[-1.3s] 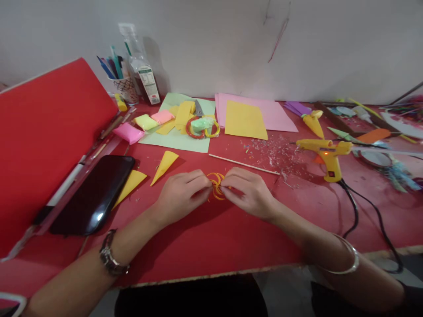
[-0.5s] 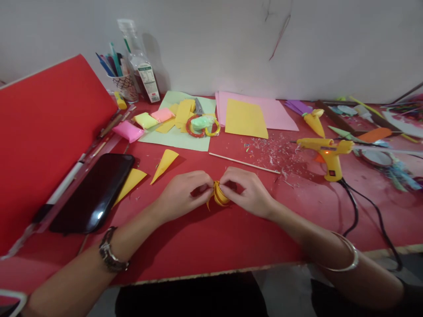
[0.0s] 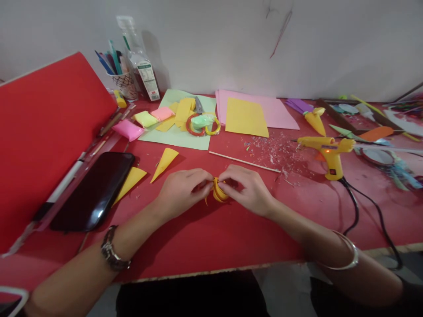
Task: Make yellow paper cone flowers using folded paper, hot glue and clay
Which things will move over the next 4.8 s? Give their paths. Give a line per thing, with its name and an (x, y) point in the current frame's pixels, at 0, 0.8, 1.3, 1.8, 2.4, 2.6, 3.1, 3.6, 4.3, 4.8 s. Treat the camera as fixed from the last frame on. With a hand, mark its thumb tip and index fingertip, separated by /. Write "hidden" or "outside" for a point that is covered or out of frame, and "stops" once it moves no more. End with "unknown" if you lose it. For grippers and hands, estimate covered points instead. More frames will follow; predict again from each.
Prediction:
yellow curled paper flower: (218, 191) (217, 191) (216, 191) (216, 192) (216, 191) (216, 192) (216, 191) (217, 191) (217, 180) (217, 179)
left hand: (211, 182)/(209, 186) (212, 185)/(204, 190) (212, 185)/(203, 193) (212, 185)/(204, 194) (213, 186)/(205, 194) (213, 186)/(204, 194) (213, 186)/(205, 194) (209, 186)/(207, 190) (211, 186)/(210, 187) (212, 186)/(211, 189)

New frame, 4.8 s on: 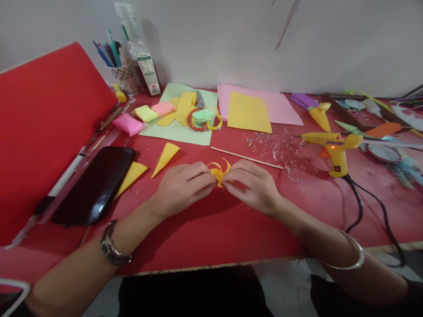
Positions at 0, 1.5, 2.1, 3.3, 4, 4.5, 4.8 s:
yellow curled paper flower: (219, 174) (214, 186) (210, 173) stops
yellow paper cone: (167, 156) (167, 156) (167, 156) (170, 154) (184, 159) (186, 165) (185, 166)
left hand: (214, 181)/(213, 184) (200, 199)/(217, 166) (213, 197)/(215, 163) (171, 158)/(165, 154) (190, 162)/(180, 149) (198, 168)/(186, 161) (196, 166)/(184, 163)
right hand: (225, 182)/(222, 185) (217, 202)/(213, 175) (218, 193)/(212, 173) (213, 204)/(208, 170) (209, 188)/(203, 160) (230, 175)/(232, 148) (274, 166)/(270, 160)

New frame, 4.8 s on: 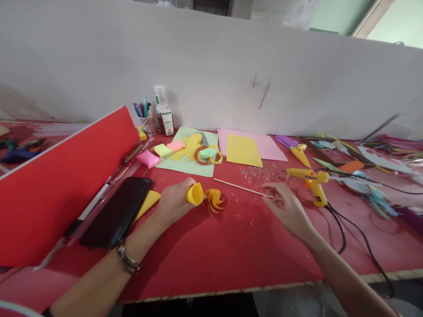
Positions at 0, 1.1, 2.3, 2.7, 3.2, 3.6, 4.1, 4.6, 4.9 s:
yellow hot glue gun: (311, 180) (310, 155) (231, 191) (231, 190) (232, 190) (233, 190) (234, 189) stops
left hand: (202, 195)/(192, 192) (200, 195)/(192, 197) (194, 188)/(195, 190) stops
right hand: (264, 196)/(261, 191) (303, 166)/(306, 167) (228, 204)/(236, 208) (231, 204)/(241, 208) (235, 205)/(245, 209) (238, 204)/(247, 209) (240, 203)/(249, 207) (240, 201)/(246, 205) (240, 199)/(245, 204)

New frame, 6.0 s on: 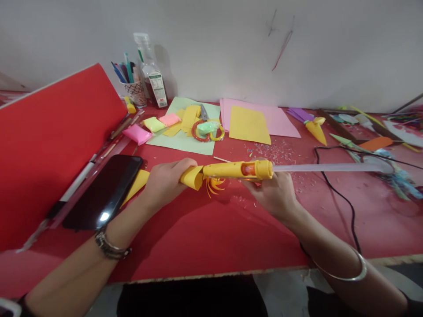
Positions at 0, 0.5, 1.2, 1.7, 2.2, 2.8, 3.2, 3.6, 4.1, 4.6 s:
yellow hot glue gun: (241, 170) (241, 173) (247, 172) (253, 171) (246, 169) (246, 168) (244, 168) stops
left hand: (189, 173)/(193, 170) (189, 176)/(190, 171) (193, 176)/(189, 168) (201, 177)/(192, 173) (203, 176)/(196, 173) (208, 186)/(196, 194) (208, 186)/(194, 193) (208, 186)/(197, 192) (208, 186)/(196, 192) (208, 186)/(199, 190)
right hand: (247, 172)/(245, 172) (249, 172)/(250, 176) (252, 169)/(254, 173) (246, 174)/(250, 173) (246, 174)/(245, 169) (247, 175)/(249, 180) (248, 175)/(251, 179) (248, 174)/(246, 170) (249, 174)/(248, 178) (249, 175)/(246, 178)

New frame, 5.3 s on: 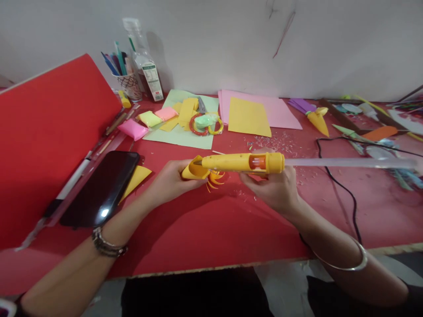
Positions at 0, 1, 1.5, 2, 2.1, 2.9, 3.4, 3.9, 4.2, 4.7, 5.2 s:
yellow paper cone: (194, 170) (192, 170) (189, 173) (184, 173) (183, 172) (183, 165) (185, 165) (188, 167) stops
left hand: (205, 179)/(204, 177) (204, 176)/(198, 172) (201, 173)/(191, 168) (193, 162)/(185, 165) (191, 161)/(184, 164) (184, 157)/(181, 160) (185, 160)/(185, 161) (186, 166)/(185, 167) stops
right hand: (242, 169)/(247, 168) (236, 175)/(242, 166) (236, 177)/(238, 175) (244, 179)/(243, 181) (243, 179)/(242, 179) (250, 174)/(246, 173) (249, 168)/(249, 167) (251, 166)/(250, 164) (244, 169)/(251, 166) (247, 168)/(251, 167) (246, 169)/(248, 167)

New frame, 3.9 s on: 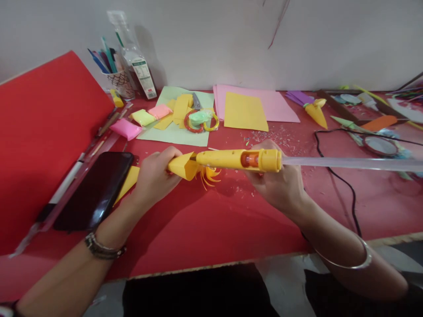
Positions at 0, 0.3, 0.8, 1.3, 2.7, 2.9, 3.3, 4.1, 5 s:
left hand: (181, 164)/(180, 165) (181, 164)/(182, 166) (181, 164)/(180, 166) (181, 164)/(180, 166) (181, 169)/(181, 168) (181, 167)/(180, 168) (186, 164)/(183, 164) (178, 161)/(181, 160) (177, 160)/(179, 157)
right hand: (247, 162)/(245, 159) (239, 165)/(247, 162) (243, 164)/(247, 162) (242, 166)/(243, 163) (243, 163)/(246, 162) (242, 163)/(246, 163) (239, 164)/(243, 161) (241, 166)/(248, 166) (245, 167)/(241, 166)

